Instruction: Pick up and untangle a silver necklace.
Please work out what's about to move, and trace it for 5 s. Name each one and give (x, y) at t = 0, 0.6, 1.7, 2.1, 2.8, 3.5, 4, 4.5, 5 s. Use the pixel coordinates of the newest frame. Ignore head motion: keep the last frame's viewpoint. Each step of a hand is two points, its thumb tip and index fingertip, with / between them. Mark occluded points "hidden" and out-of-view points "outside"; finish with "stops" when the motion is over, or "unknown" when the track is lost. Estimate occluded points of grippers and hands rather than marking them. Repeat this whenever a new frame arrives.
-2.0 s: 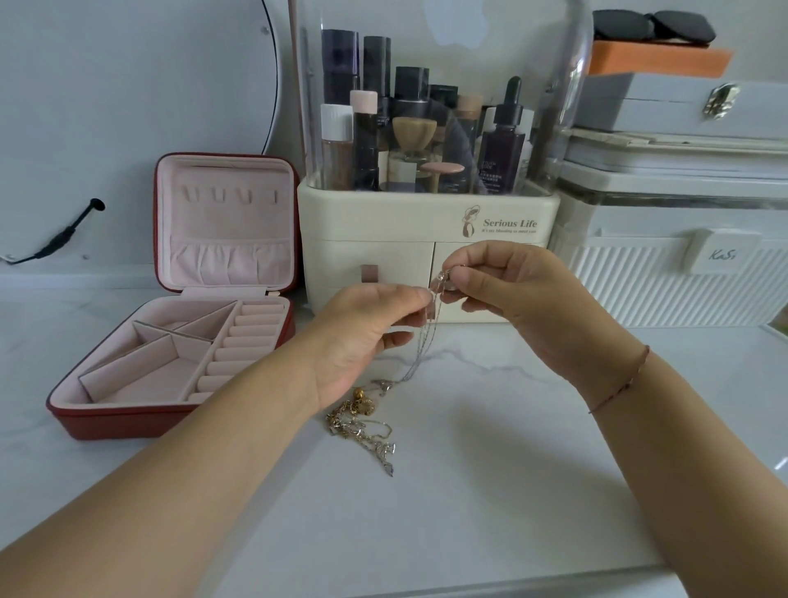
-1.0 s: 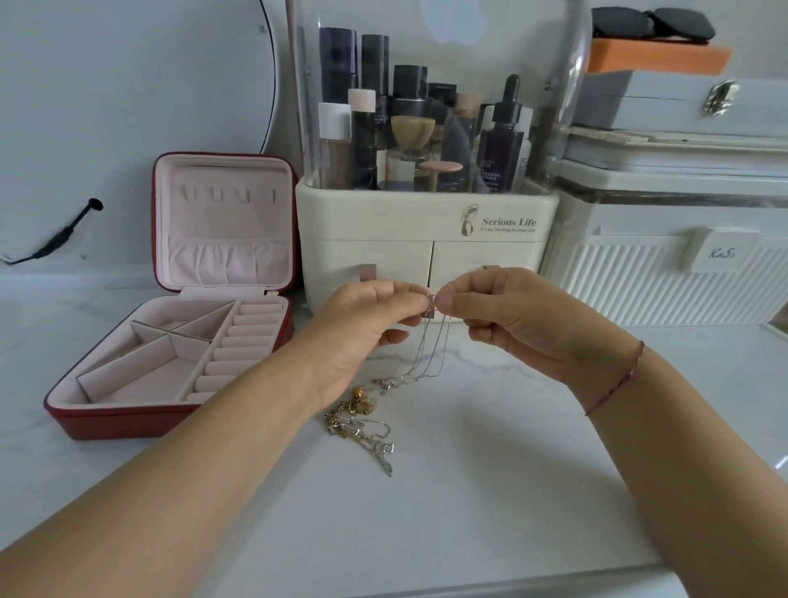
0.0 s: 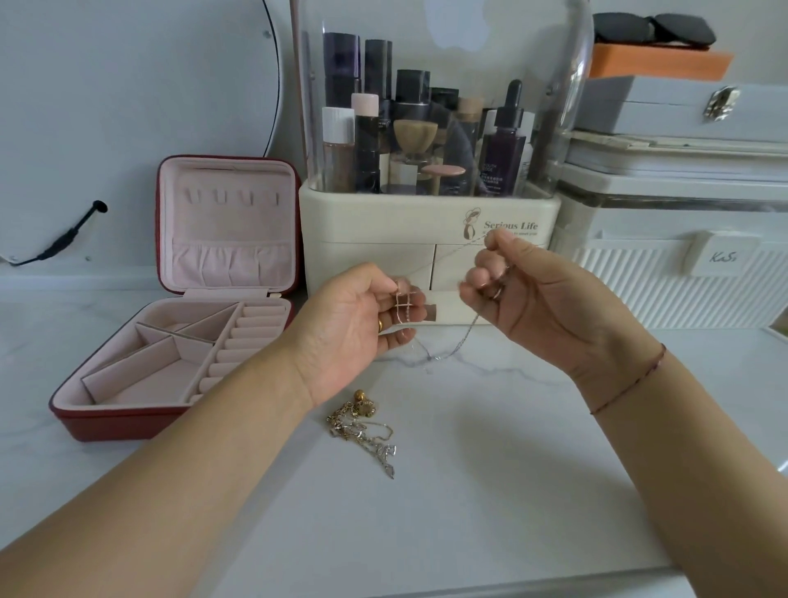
thin silver chain necklace: (443, 323) (474, 280) (470, 279) (465, 322) (455, 345) (439, 344) (430, 346) (440, 331) (439, 336)
left hand: (395, 290)/(403, 294) (368, 273)/(374, 279) (375, 259)/(358, 269) (412, 291)/(409, 302) (445, 319)/(444, 325) (426, 305)/(430, 310) (430, 297)/(435, 307) (426, 298)/(440, 309) (439, 297)/(445, 298)
right hand: (495, 230)/(494, 244) (540, 215)/(545, 226) (525, 234)/(534, 245) (491, 258)/(485, 260) (442, 305)/(428, 309) (455, 310)/(446, 289) (445, 300)/(430, 302) (454, 279)/(451, 278) (447, 276)/(445, 287)

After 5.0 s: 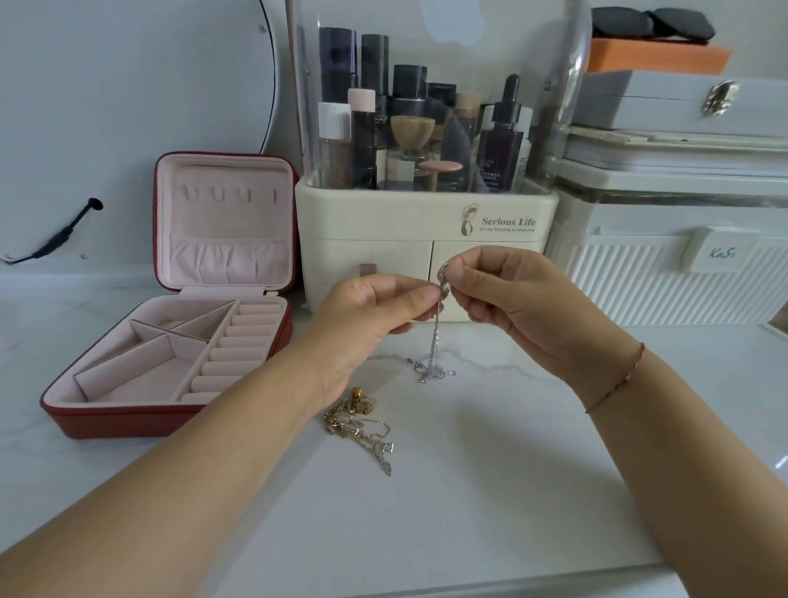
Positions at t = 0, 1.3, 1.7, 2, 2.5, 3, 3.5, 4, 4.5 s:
left hand: (436, 293)/(443, 294) (429, 310)/(433, 309) (436, 318)/(435, 320) (438, 318)/(437, 316) (432, 317)/(438, 321) (439, 294)/(439, 306) (445, 304)/(443, 303) (434, 300)/(436, 302) (433, 299)/(433, 317)
right hand: (444, 272)/(442, 283) (435, 299)/(436, 300) (430, 305)/(427, 312) (426, 316)/(423, 315) (443, 305)/(431, 304) (443, 292)/(448, 287) (443, 301)/(444, 293) (439, 305)/(444, 297) (437, 312)/(445, 299)

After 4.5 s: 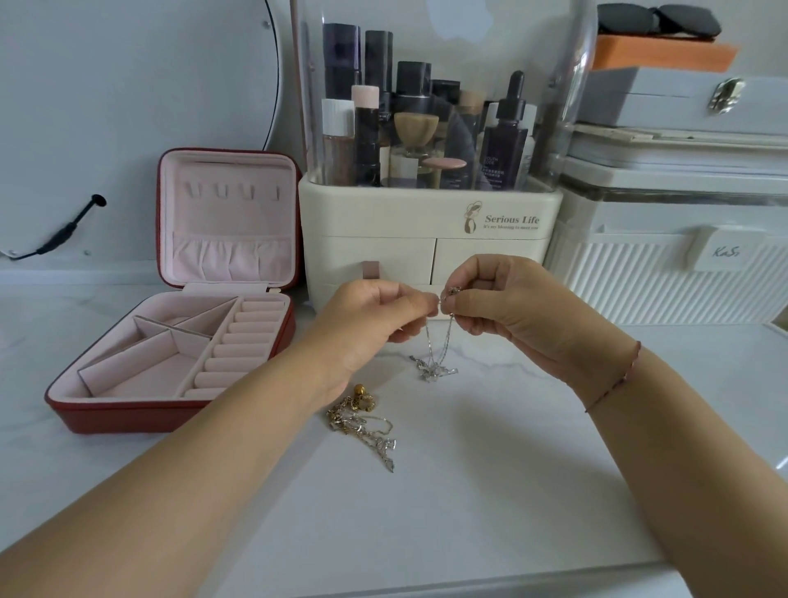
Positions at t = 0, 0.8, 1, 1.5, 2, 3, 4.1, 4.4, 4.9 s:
thin silver chain necklace: (438, 338) (451, 289) (454, 284) (462, 301) (459, 294) (484, 320) (450, 354) (445, 356) (441, 354)
left hand: (436, 297)/(436, 314) (378, 248)/(380, 272) (375, 241)/(384, 259) (376, 241)/(398, 255) (374, 233)/(383, 261) (439, 290)/(413, 334) (443, 302)/(452, 309) (447, 303)/(456, 305) (427, 290)/(439, 306)
right hand: (440, 309)/(447, 296) (511, 251)/(520, 242) (519, 258)/(525, 248) (528, 262)/(530, 251) (534, 250)/(540, 243) (500, 258)/(495, 257) (448, 288)/(442, 295) (449, 291)/(435, 293) (446, 295)/(439, 301)

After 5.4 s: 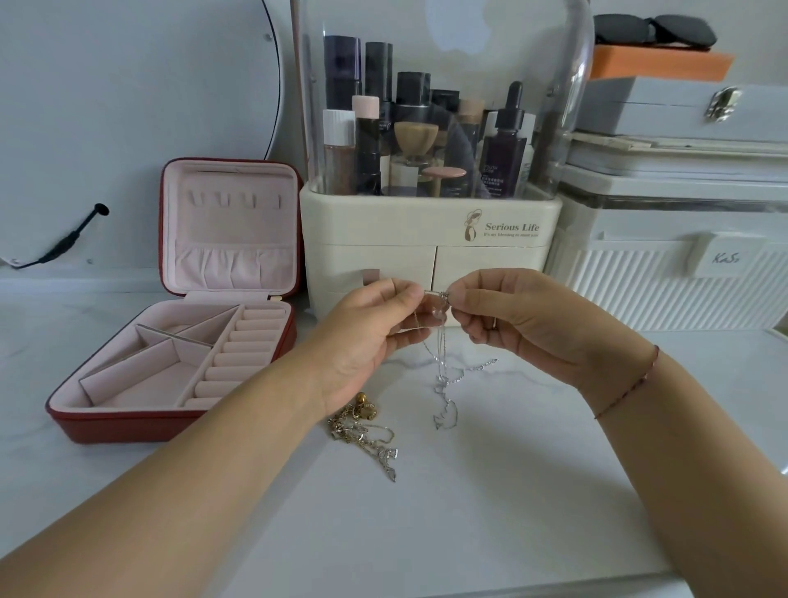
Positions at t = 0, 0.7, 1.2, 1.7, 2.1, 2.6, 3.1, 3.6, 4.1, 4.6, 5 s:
thin silver chain necklace: (441, 358) (415, 359) (421, 365) (438, 357) (440, 350) (473, 323) (493, 332) (474, 324) (437, 348) stops
left hand: (420, 290)/(434, 299) (421, 297)/(434, 304) (445, 312)/(449, 309) (441, 318)/(439, 315) (428, 298)/(433, 304) (377, 264)/(376, 272) (433, 323)/(418, 325) (443, 332)/(436, 335) (450, 318)/(449, 311) (433, 306)/(440, 306) (432, 306)/(438, 310)
right hand: (448, 302)/(446, 308) (445, 312)/(451, 314) (445, 304)/(448, 307) (442, 316)/(441, 313) (455, 294)/(455, 296) (476, 262)/(482, 267) (529, 237)/(528, 242) (488, 258)/(489, 266) (452, 303)/(438, 309) (451, 304)/(444, 306) (445, 299)/(443, 304)

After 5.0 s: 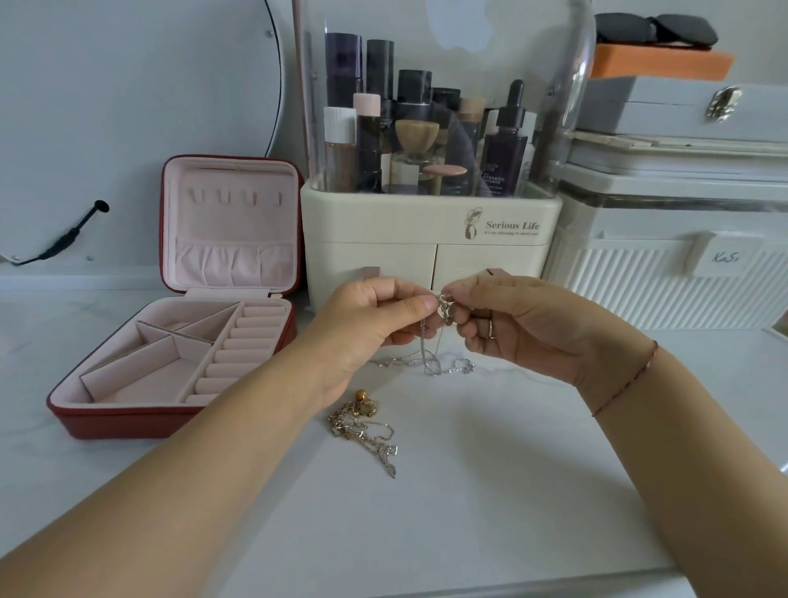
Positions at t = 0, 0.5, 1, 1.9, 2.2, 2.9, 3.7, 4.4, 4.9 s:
thin silver chain necklace: (433, 343) (437, 343) (425, 344) (419, 351) (429, 345) (437, 336) (456, 337) (440, 327) (480, 275)
left hand: (432, 303)/(439, 307) (430, 303)/(438, 309) (439, 310)/(444, 301) (444, 314)/(442, 311) (431, 297)/(431, 311) (449, 302)/(448, 302) (434, 291)/(432, 295) (424, 313)/(422, 311) (424, 337)/(423, 338)
right hand: (445, 296)/(443, 301) (452, 296)/(449, 301) (454, 293)/(446, 294) (437, 302)/(431, 311) (442, 294)/(442, 297) (444, 283)/(438, 285) (462, 276)/(455, 279) (458, 269)/(451, 269) (547, 210)/(544, 209)

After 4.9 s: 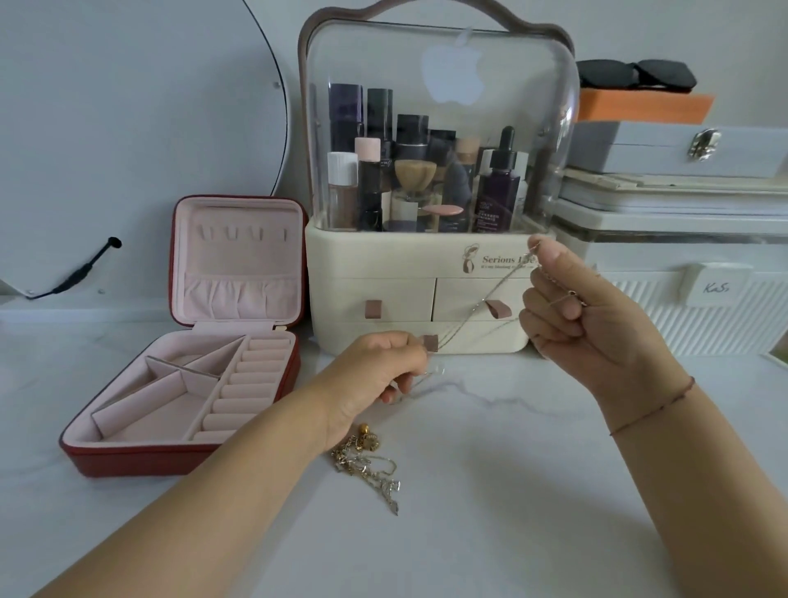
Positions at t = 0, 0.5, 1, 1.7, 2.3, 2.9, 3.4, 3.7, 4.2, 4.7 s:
thin silver chain necklace: (478, 311) (506, 307) (474, 340) (471, 345) (457, 377) (448, 376) (439, 368) (444, 370) (449, 375) (439, 372)
left hand: (424, 370)/(423, 371) (409, 355)/(404, 364) (409, 327)/(411, 336) (422, 337)/(422, 363) (445, 338)/(459, 339) (433, 339)/(444, 337) (415, 308)/(425, 317) (417, 315)/(423, 324) (447, 334)/(457, 338) (420, 313)/(428, 315)
right hand: (540, 249)/(537, 249) (612, 219)/(606, 218) (518, 267)/(506, 269) (505, 279)/(482, 278) (455, 310)/(444, 318) (454, 296)/(441, 315) (456, 300)/(445, 316) (455, 299)/(447, 315) (447, 310)/(433, 322) (447, 320)/(431, 323)

